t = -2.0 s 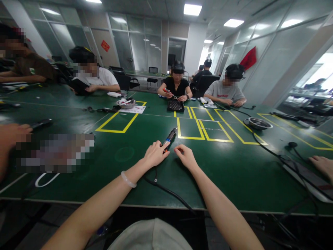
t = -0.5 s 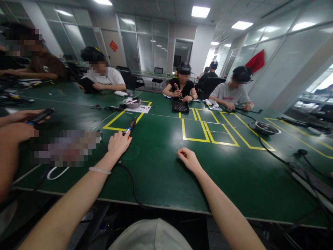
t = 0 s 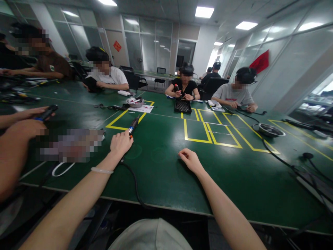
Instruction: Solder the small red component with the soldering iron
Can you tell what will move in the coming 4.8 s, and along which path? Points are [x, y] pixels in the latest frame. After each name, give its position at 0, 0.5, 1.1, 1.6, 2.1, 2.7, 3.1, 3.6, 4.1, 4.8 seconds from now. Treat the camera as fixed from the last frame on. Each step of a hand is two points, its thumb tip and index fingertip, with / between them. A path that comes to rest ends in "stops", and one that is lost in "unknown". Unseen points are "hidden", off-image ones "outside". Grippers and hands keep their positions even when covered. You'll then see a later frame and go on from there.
left hand: [132, 138]/[128, 132] [132, 136]/[129, 135] [177, 150]/[175, 149] [176, 154]/[180, 150] [177, 153]/[179, 151] [177, 156]/[179, 154] stops

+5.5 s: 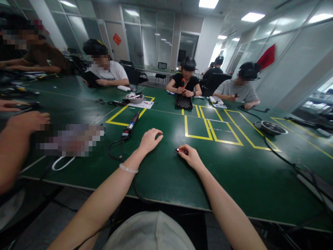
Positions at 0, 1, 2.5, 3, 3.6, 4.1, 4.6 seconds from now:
black and blue corded soldering iron: [131, 126] [155, 133] [176, 140] [158, 131] [126, 124] stops
left hand: [162, 136]/[162, 135] [155, 144]/[152, 137] [176, 150]/[179, 139] [157, 140]/[158, 131] [127, 132]/[122, 126] [126, 133]/[122, 129] [125, 130]/[122, 130]

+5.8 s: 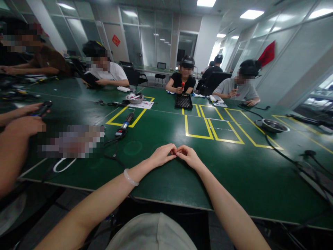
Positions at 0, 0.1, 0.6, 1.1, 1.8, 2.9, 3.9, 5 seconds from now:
black and blue corded soldering iron: [125, 125] [125, 125] [125, 125] [125, 123] [149, 130] [177, 141] [177, 139] [128, 124]
left hand: [176, 157]/[176, 154] [176, 156]/[175, 154] [167, 143]/[168, 140] [126, 134]/[121, 127] [150, 142]/[148, 133] [174, 155]/[175, 142] [175, 151]/[178, 142] [129, 133]/[128, 128]

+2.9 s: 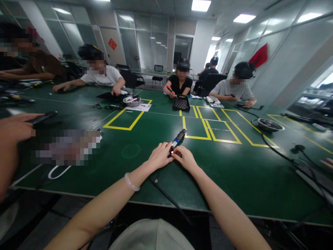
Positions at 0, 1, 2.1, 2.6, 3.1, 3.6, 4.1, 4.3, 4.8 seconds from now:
black and blue corded soldering iron: [175, 143] [174, 141] [125, 127] stops
left hand: [172, 157]/[173, 144] [173, 153]/[176, 144] [127, 136]/[126, 131] [126, 137]/[122, 134] [139, 134]/[139, 133] [176, 153]/[180, 147] [176, 158]/[180, 145] [175, 154]/[179, 143] [169, 147]/[172, 140]
right hand: [173, 155]/[174, 155] [179, 151]/[177, 152] [180, 152]/[177, 153] [179, 152]/[178, 154] [179, 152]/[177, 154] [178, 149]/[177, 153] [176, 154]/[177, 154] stops

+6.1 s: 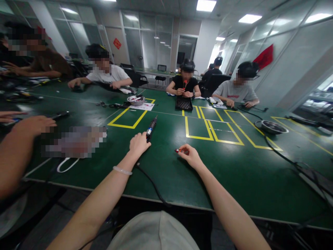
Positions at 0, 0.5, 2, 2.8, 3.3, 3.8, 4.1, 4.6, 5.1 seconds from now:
black and blue corded soldering iron: [149, 131] [176, 140] [177, 141] [177, 141] [151, 131] [125, 127] stops
left hand: [149, 142]/[146, 137] [172, 154]/[172, 142] [175, 151]/[171, 146] [174, 153]/[172, 144] [147, 142]/[144, 135] [127, 135]/[123, 131] [127, 137]/[123, 133] [134, 132]/[133, 130] [182, 154]/[183, 151]

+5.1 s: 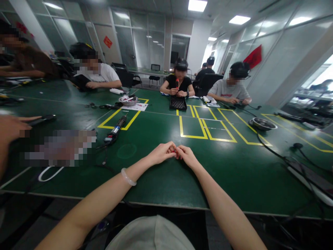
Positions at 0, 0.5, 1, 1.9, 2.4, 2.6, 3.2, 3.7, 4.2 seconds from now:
black and blue corded soldering iron: [117, 129] [117, 129] [117, 129] [135, 131] [170, 143] [172, 144] [172, 144] [170, 142] [139, 131]
left hand: [176, 154]/[177, 152] [173, 153]/[173, 153] [142, 133]/[140, 129] [138, 142]/[133, 135] [168, 156]/[169, 143] [169, 158]/[172, 144] [171, 155]/[172, 144] [169, 154]/[172, 143] [141, 141]/[141, 132]
right hand: [176, 148]/[176, 154] [173, 153]/[174, 152] [173, 154]/[173, 150] [172, 154]/[173, 151] [172, 154]/[173, 153] [171, 156]/[172, 155] [173, 154]/[170, 155] stops

